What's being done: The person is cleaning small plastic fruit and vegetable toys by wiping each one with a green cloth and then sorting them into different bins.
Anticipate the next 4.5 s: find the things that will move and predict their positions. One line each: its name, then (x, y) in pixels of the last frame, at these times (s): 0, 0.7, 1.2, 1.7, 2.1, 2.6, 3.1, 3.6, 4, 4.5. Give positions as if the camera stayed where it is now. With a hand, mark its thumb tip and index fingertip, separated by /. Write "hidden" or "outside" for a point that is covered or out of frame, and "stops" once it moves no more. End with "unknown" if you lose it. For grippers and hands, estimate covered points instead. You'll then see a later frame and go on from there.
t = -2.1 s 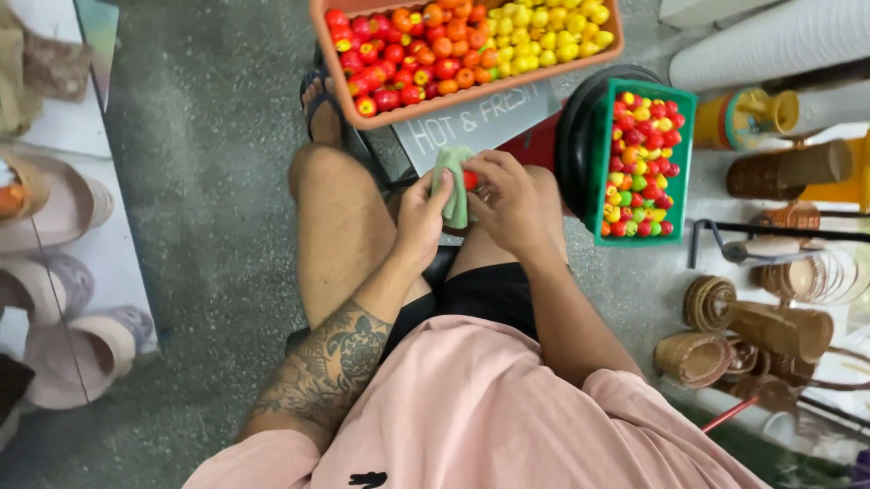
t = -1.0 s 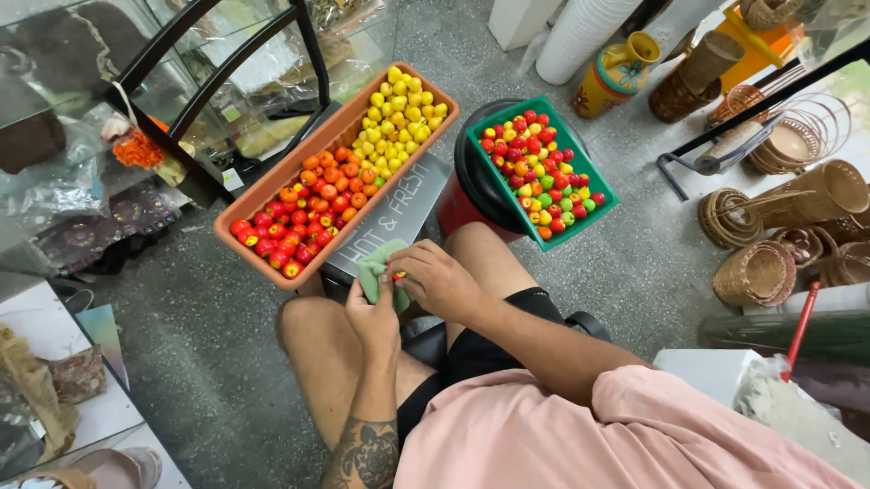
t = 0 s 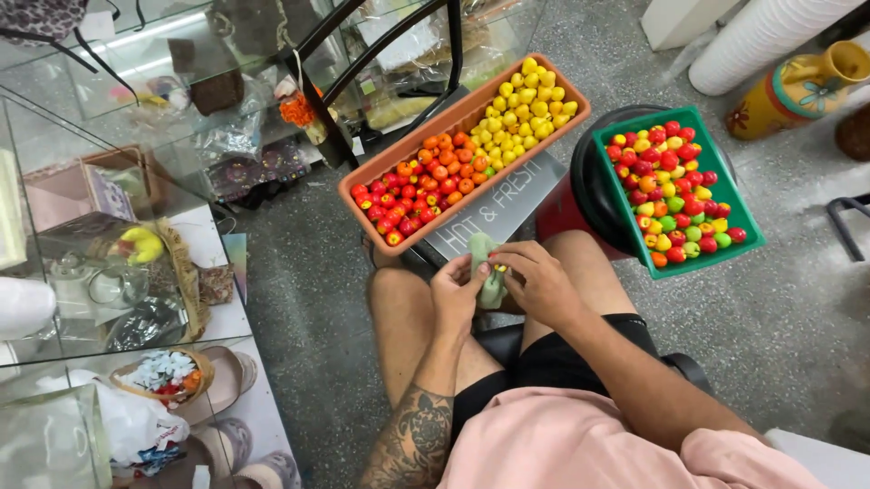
green cloth: (485, 269) (491, 278) (494, 282) (481, 277) (487, 277) (493, 281) stops
small red toy apple: (496, 268) (501, 266) (511, 275) (504, 277) (511, 268) (517, 273) (520, 265) (514, 268) (511, 262) (516, 269)
left hand: (493, 263)/(479, 253) (486, 260)/(493, 260) (502, 267)/(496, 261) (479, 255)/(486, 258) (490, 260)/(485, 259) (497, 263)/(494, 259) (500, 266)/(494, 262) (496, 267)/(487, 263) (496, 265)/(493, 260) (497, 266)/(503, 262)
right hand: (507, 275)/(493, 262) (496, 275)/(499, 256) (507, 280)/(500, 256) (512, 286)/(498, 265) (515, 272)/(503, 260) (511, 274)/(502, 260) (513, 273)/(514, 251) (512, 272)/(504, 258) (509, 270)/(506, 251) (519, 270)/(505, 259)

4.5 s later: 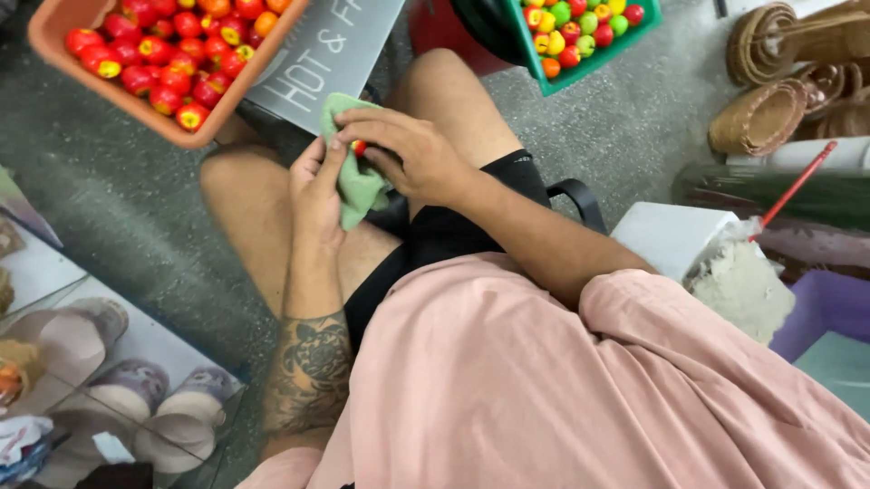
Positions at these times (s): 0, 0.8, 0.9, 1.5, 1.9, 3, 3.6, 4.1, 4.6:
green cloth: (349, 162) (343, 164) (349, 159) (349, 160) (356, 164) (339, 151) (307, 160) (281, 169) (339, 155)
small red toy apple: (357, 147) (355, 157) (359, 150) (388, 109) hidden hidden hidden hidden hidden
small red toy apple: hidden hidden hidden hidden hidden hidden (238, 37) (262, 91) (335, 158)
left hand: (341, 135)/(349, 124) (325, 136)/(333, 126) (331, 135)/(344, 124) (330, 138)/(335, 131) (332, 139)/(345, 139) (302, 132)/(330, 144) (275, 151)/(297, 156) (238, 162)/(267, 155) (306, 135)/(327, 130)
right hand: (362, 148)/(336, 135) (355, 161)/(336, 150) (353, 156)/(338, 135) (369, 127)/(381, 99) outside (407, 97)/(423, 55) (241, 48)/(230, 23) (285, 104)/(276, 79) (357, 174)/(351, 157)

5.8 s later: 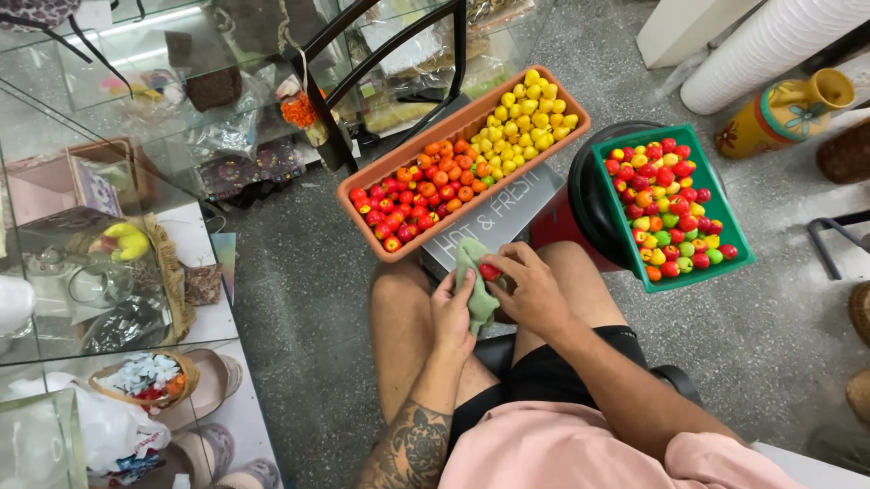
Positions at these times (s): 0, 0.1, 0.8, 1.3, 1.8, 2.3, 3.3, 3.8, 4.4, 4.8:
green cloth: (474, 284) (474, 284) (488, 279) (490, 277) (492, 279) (499, 285) (492, 288) (497, 293) (501, 290) (502, 285)
small red toy apple: (489, 270) (490, 272) (495, 271) (498, 271) (501, 272) (511, 273) (508, 272) hidden hidden hidden
left hand: (473, 268)/(470, 261) (471, 267)/(471, 262) (489, 267)/(485, 258) (499, 266)/(494, 253) (497, 267)/(493, 259) (507, 272)/(502, 264) (489, 261)/(490, 270) (491, 273)/(494, 269) (492, 260)/(497, 268) (480, 259)/(500, 272)
right hand: (487, 279)/(483, 261) (486, 280)/(482, 263) (497, 282)/(492, 266) (500, 280)/(489, 258) (505, 286)/(487, 262) (509, 284)/(493, 259) (506, 281)/(505, 258) (638, 209)/(629, 210) (546, 268)/(577, 242) (549, 269)/(578, 244)

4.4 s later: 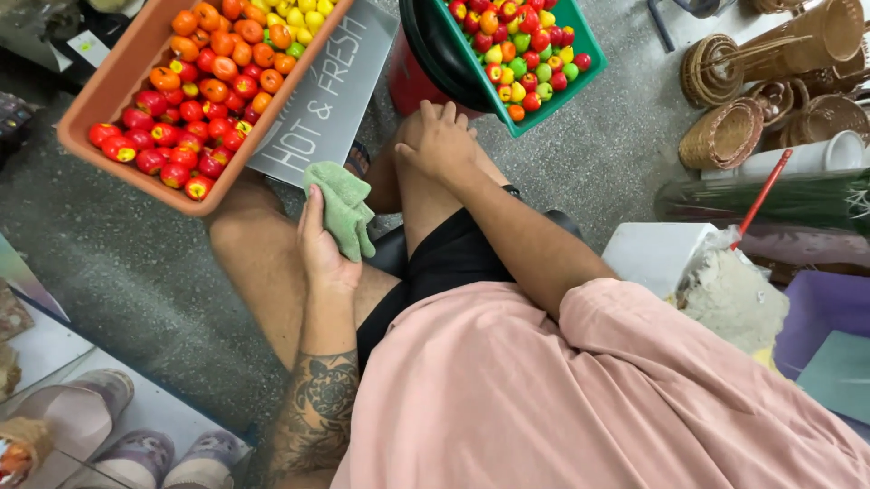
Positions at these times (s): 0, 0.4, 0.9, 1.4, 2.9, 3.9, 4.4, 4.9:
green cloth: (341, 209) (340, 202) (341, 202) (313, 217) (326, 213) (316, 210) stops
left hand: (314, 177)/(326, 183) (297, 182)/(335, 184) (299, 193)/(320, 181) (271, 212)/(294, 198) (307, 189)/(306, 180) (319, 195)/(304, 183) stops
right hand: (398, 148)/(423, 103) (404, 146)/(427, 103) (286, 86)/(292, 83) (244, 110)/(244, 90) (320, 196)/(300, 188) (335, 205)/(306, 198) stops

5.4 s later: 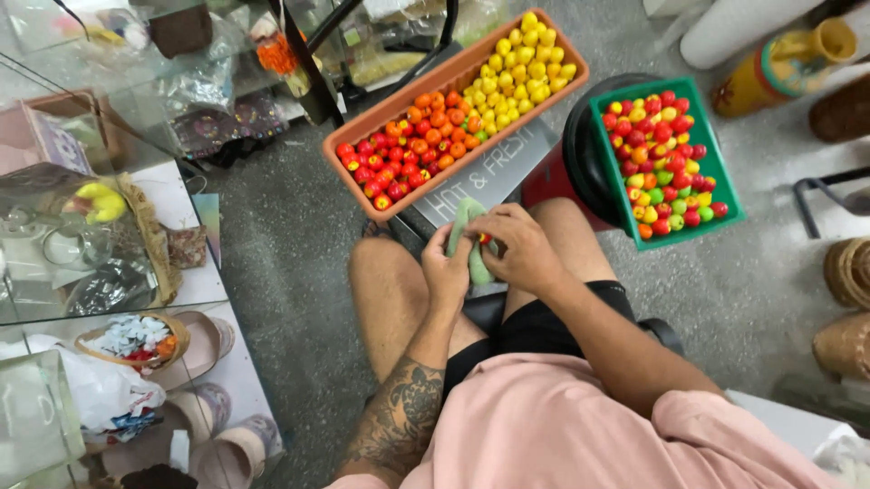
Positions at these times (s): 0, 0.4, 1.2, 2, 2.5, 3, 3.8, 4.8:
green cloth: (470, 242) (476, 242) (464, 251) (455, 252) (459, 256) (477, 255) (461, 250) (481, 251)
small red toy apple: (484, 238) (489, 236) (469, 234) (460, 241) (466, 234) (487, 237) (465, 239) (491, 235)
left hand: (471, 230)/(466, 223) (477, 223)/(474, 220) (460, 229)/(461, 222) (448, 236)/(451, 229) (451, 237)/(455, 228) (474, 234)/(474, 226) (455, 236)/(455, 223) (485, 241)/(479, 224)
right hand: (483, 244)/(468, 228) (490, 242)/(480, 228) (471, 244)/(457, 232) (464, 247)/(447, 231) (469, 246)/(450, 231) (496, 244)/(477, 232) (472, 252)/(454, 232) (494, 249)/(484, 230)

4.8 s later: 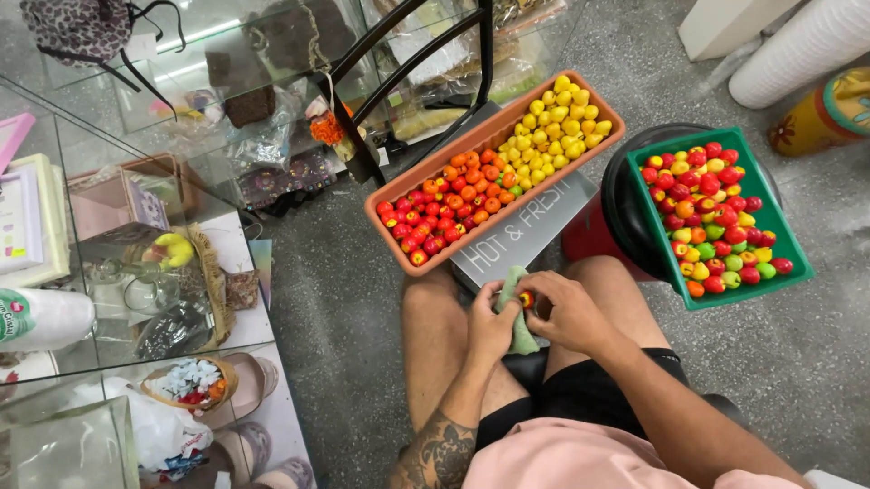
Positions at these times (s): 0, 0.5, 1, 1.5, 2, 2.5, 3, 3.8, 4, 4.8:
green cloth: (515, 311) (517, 314) (515, 311) (516, 310) (514, 309) (515, 305) (509, 298) (498, 296) stops
small red toy apple: (525, 299) (527, 301) (527, 298) (525, 298) (523, 296) (523, 297) (516, 288) (504, 287) (505, 292) (504, 295)
left hand: (519, 302)/(513, 284) (521, 301)/(516, 287) (518, 297)/(514, 283) (518, 298)/(513, 284) (515, 295)/(511, 283) (515, 291)/(513, 277) (512, 283)/(505, 270) (504, 283)/(497, 271) stops
right hand: (528, 313)/(517, 294) (522, 318)/(526, 291) (525, 310)/(521, 289) (524, 307)/(516, 293) (519, 304)/(515, 288) (522, 306)/(517, 291) (515, 300)/(508, 281) (505, 298)/(497, 275) (508, 302)/(495, 282) (510, 303)/(492, 288)

